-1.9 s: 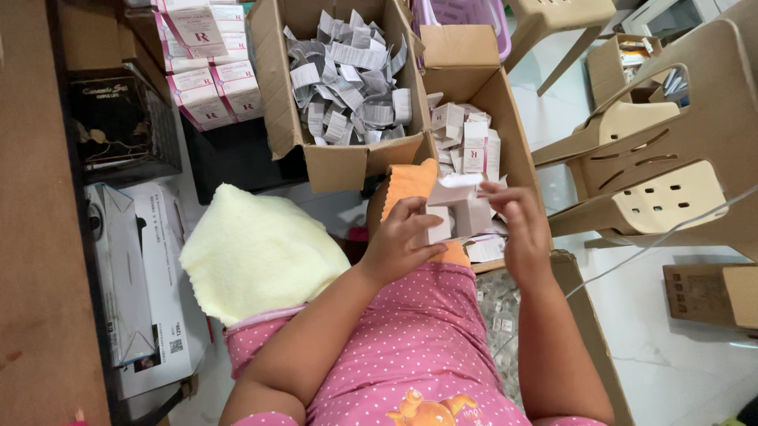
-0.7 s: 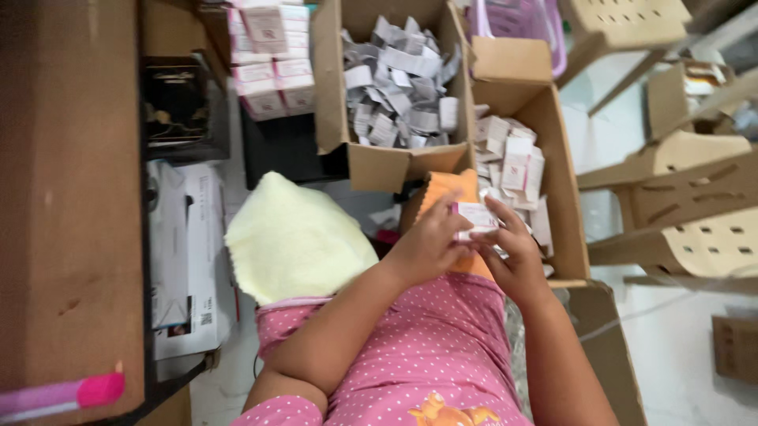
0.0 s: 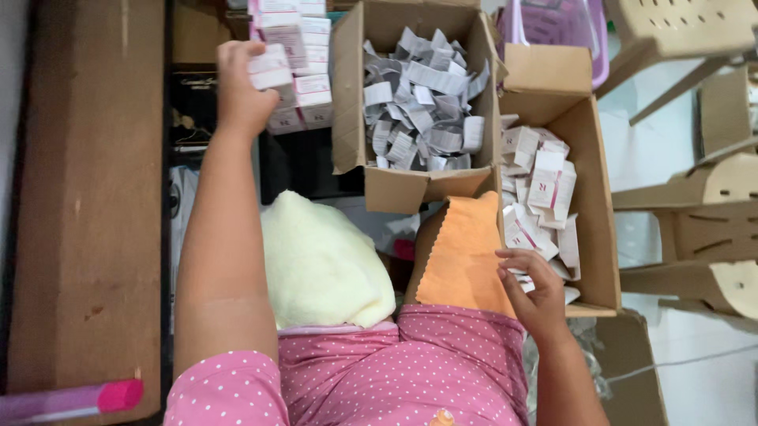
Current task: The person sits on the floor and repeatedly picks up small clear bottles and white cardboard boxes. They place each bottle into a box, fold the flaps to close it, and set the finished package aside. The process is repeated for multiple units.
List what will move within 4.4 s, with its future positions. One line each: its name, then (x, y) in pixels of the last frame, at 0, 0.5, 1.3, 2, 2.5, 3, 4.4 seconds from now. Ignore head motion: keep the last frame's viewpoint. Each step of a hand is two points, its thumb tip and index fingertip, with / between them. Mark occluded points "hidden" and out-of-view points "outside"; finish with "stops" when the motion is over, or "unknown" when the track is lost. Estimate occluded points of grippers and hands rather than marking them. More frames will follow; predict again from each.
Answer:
white and pink carton: hidden (535, 227) (535, 227) (535, 227) (603, 213) (550, 252) (543, 301)
left hand: (265, 90)/(261, 51) (350, 92)/(341, 63) (547, 250)/(551, 236) (546, 234)/(548, 219) (578, 260)/(540, 169) (523, 272)/(524, 213) (527, 292)/(521, 235)
right hand: (502, 270)/(505, 266) (514, 257)/(514, 252) (519, 245)/(550, 222) (523, 248)/(534, 238) (579, 249)/(570, 229) (571, 253)/(571, 205) (543, 273)/(541, 259)

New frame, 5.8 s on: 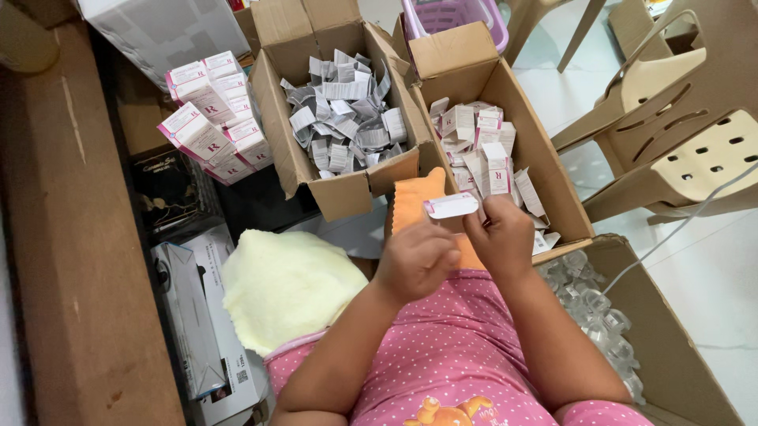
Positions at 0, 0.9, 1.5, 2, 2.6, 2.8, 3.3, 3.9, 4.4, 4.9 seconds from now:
white and pink carton: (452, 218) (440, 225) (431, 219) (438, 220) (442, 227) (445, 226) (438, 227) (443, 225) (448, 229) (467, 248)
folded paper leaflet: hidden hidden hidden (438, 136) (444, 213) (442, 210) (437, 228) (448, 225) (451, 235) (473, 252)
left hand: (451, 250)/(449, 244) (452, 250)/(421, 200) (438, 252)/(412, 212) (446, 252)/(409, 207) (446, 251)/(415, 209) (448, 251)/(420, 216) (450, 251)/(433, 221) (446, 256)/(446, 228) (444, 259)/(438, 234) (465, 277)/(442, 244)
right hand: (470, 205)/(489, 220) (469, 210)/(448, 207) (387, 157)/(371, 130) (465, 111)/(462, 107) (452, 208)/(450, 203) (464, 205)/(452, 204) (450, 207)/(445, 202) (455, 215)/(459, 202) (463, 236)/(459, 222) (606, 221)/(596, 217)

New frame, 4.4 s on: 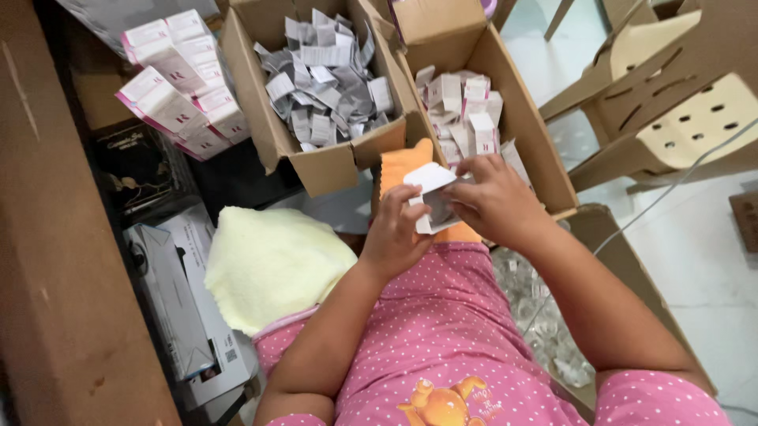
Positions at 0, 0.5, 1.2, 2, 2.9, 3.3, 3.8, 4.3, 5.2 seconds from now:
white and pink carton: (436, 201) (455, 220) (465, 223) (468, 217) (455, 211) (449, 214) (426, 203) (305, 101) (418, 203)
folded paper leaflet: (439, 207) (462, 224) (463, 225) (459, 221) hidden hidden hidden hidden hidden
small clear bottle: hidden hidden hidden hidden (557, 187) (463, 217) (434, 203) (296, 104) (426, 204)
left hand: (432, 233)/(426, 206) (454, 250)/(431, 217) (462, 252)/(443, 217) (455, 256)/(441, 219) (451, 239)/(428, 203) (447, 241)/(426, 208) (440, 230)/(411, 188) (319, 124)/(281, 96) (430, 233)/(394, 205)
right hand: (451, 208)/(447, 193) (590, 189)/(580, 185) (476, 302)/(487, 293) (462, 289)/(474, 291) (545, 218)/(567, 165) (474, 239)/(456, 191) (443, 221)/(424, 189) (423, 186)/(421, 173) (431, 206)/(436, 192)

